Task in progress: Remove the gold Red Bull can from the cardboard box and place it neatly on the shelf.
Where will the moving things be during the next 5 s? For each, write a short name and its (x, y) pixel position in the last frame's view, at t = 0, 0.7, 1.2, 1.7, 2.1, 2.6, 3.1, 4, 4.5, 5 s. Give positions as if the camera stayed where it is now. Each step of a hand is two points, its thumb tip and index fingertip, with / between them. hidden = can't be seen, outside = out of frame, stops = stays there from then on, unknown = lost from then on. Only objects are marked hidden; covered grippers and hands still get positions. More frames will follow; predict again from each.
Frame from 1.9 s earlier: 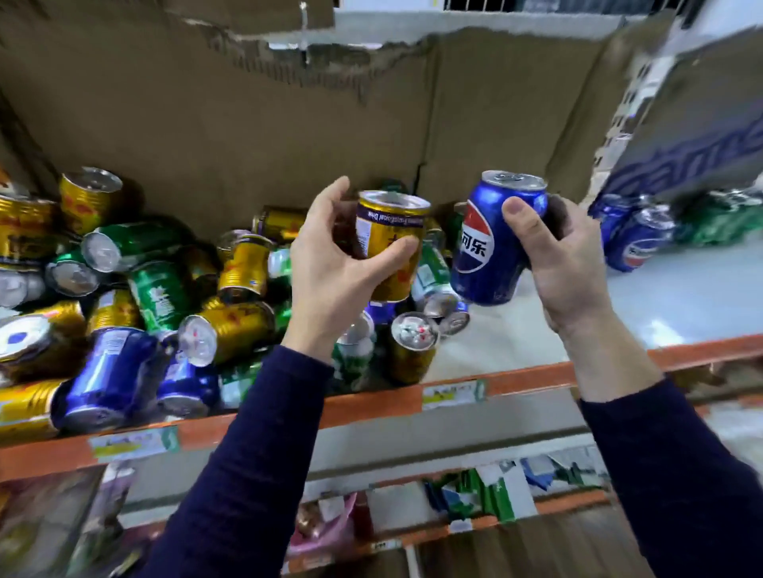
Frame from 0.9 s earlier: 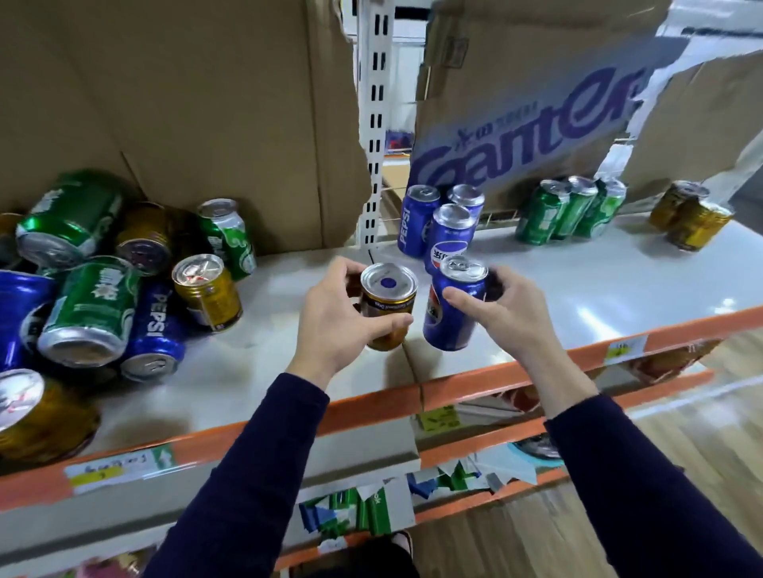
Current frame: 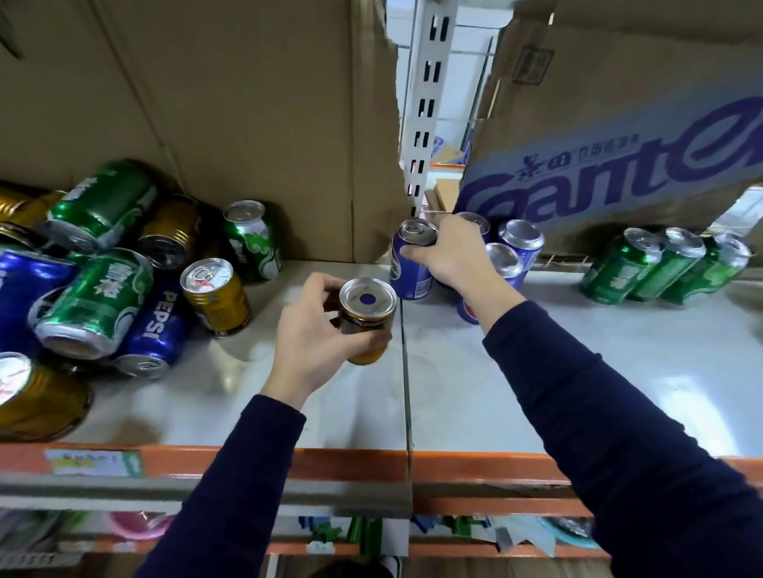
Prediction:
gold Red Bull can: (366, 319) (574, 277) outside outside outside stops
left hand: (393, 338)/(356, 290) (620, 290)/(572, 236) outside outside outside (715, 347)/(696, 333) (429, 482)/(408, 460) outside outside outside
right hand: (404, 244)/(425, 242) (623, 274)/(617, 256) outside outside outside outside (543, 427)/(528, 414) outside outside outside

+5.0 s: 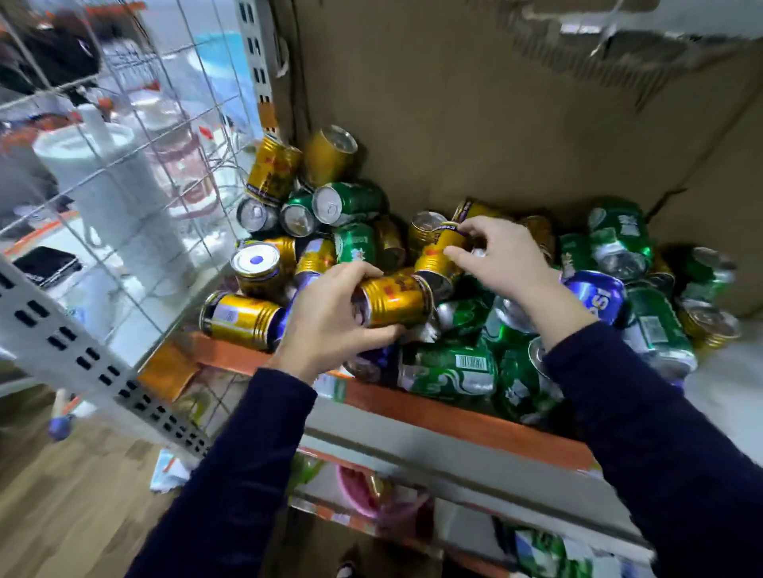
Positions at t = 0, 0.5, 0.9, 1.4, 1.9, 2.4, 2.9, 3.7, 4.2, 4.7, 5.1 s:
gold Red Bull can: (393, 299) (321, 254) (346, 249) (683, 304) outside outside outside outside outside outside outside
gold Red Bull can: (441, 260) (429, 248) (453, 239) outside outside outside outside outside outside outside outside
left hand: (396, 325)/(375, 275) (338, 269)/(298, 235) (371, 257)/(335, 225) outside/(712, 262) outside outside outside outside outside outside outside
right hand: (443, 248)/(458, 226) (407, 258)/(432, 216) (431, 245)/(479, 188) outside outside outside outside outside outside outside outside

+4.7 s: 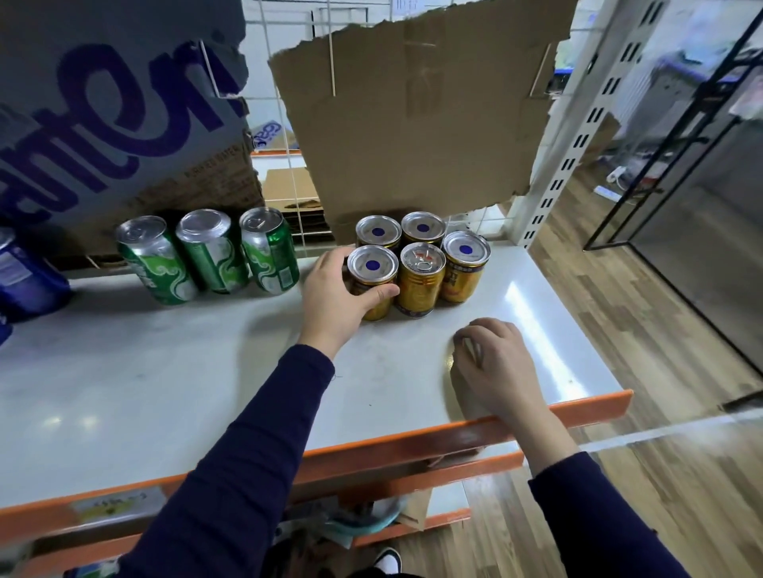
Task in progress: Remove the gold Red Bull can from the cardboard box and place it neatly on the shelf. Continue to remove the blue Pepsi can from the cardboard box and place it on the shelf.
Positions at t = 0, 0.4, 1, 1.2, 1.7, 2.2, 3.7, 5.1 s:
left hand: (397, 284)/(359, 250) (362, 294)/(334, 261) outside outside outside unknown
right hand: (462, 351)/(459, 341) (439, 344)/(438, 330) (53, 413)/(40, 397) outside outside outside outside outside

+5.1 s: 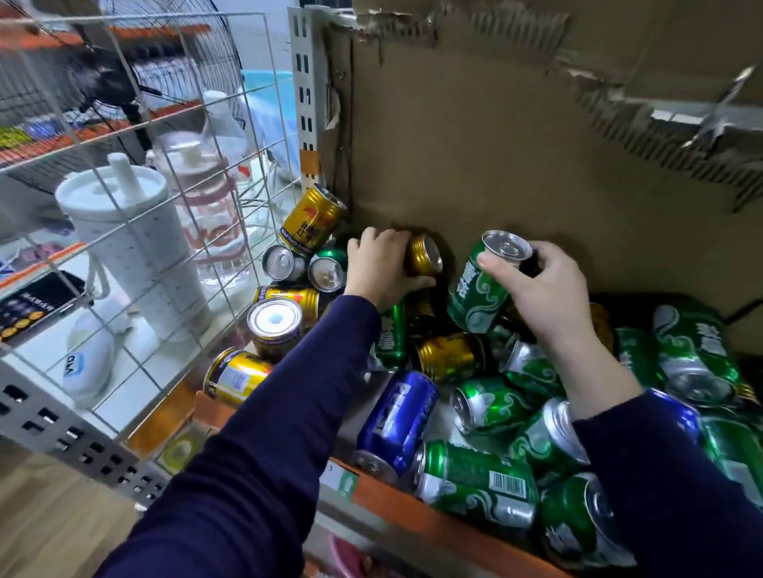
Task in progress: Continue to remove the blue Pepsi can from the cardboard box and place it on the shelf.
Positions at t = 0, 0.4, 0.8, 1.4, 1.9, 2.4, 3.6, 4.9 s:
green Sprite can: (488, 281) (534, 306) outside outside outside outside outside outside
gold Red Bull can: (414, 255) (427, 256) (626, 348) outside outside outside outside hidden
left hand: (431, 281)/(407, 238) (459, 267)/(428, 241) (722, 338)/(656, 345) outside outside outside outside outside
right hand: (483, 253)/(499, 251) (548, 276)/(553, 265) outside unknown

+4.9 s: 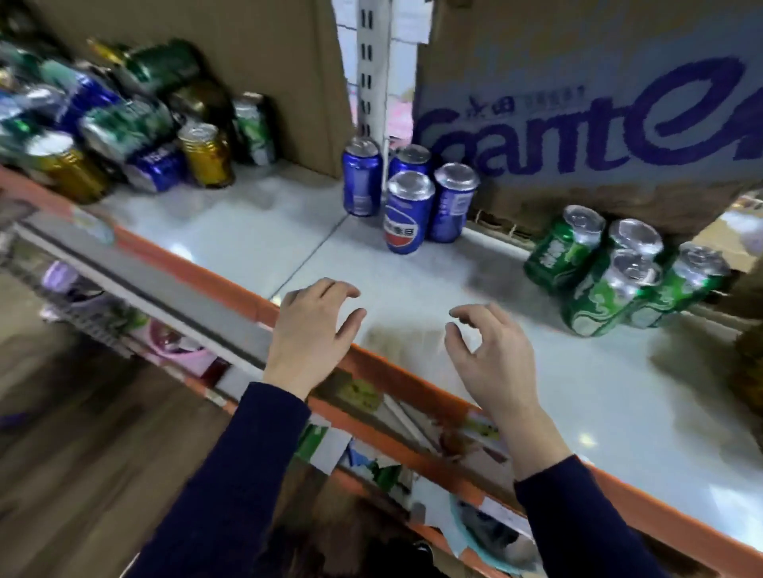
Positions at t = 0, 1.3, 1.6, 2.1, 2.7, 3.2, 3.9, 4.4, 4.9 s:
green Sprite can: hidden (5, 72) (5, 72) (27, 79) (5, 53) (45, 70) outside (16, 74) (146, 246)
gold Red Bull can: hidden outside outside outside outside outside outside outside (2, 121)
left hand: (359, 309)/(355, 294) outside outside outside outside (16, 29)/outside outside outside (10, 121)/(79, 114)
right hand: (453, 328)/(453, 318) outside outside outside/(45, 52) outside/(0, 13) (5, 50)/(48, 44) outside outside (40, 177)/(109, 201)

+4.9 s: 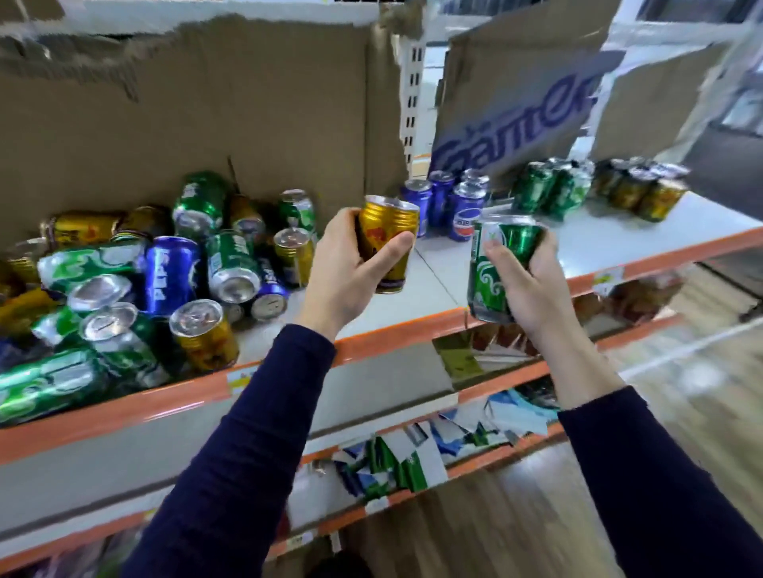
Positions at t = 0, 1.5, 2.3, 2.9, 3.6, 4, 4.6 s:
green Sprite can: (502, 268) (571, 192) stops
gold Red Bull can: (386, 243) (544, 222) (618, 219) (705, 204) (678, 200) stops
left hand: (415, 232)/(385, 221) (571, 207)/(541, 205) (655, 202)/(620, 196) (748, 193)/(710, 183) (710, 192)/(683, 177) (713, 191)/(692, 181) (620, 282)/(596, 274)
right hand: (496, 240)/(518, 235) (561, 194)/(558, 165) (651, 223)/(646, 214) (738, 232)/(737, 232) (745, 232)/(736, 231) (737, 224)/(729, 223) (629, 254)/(617, 256)

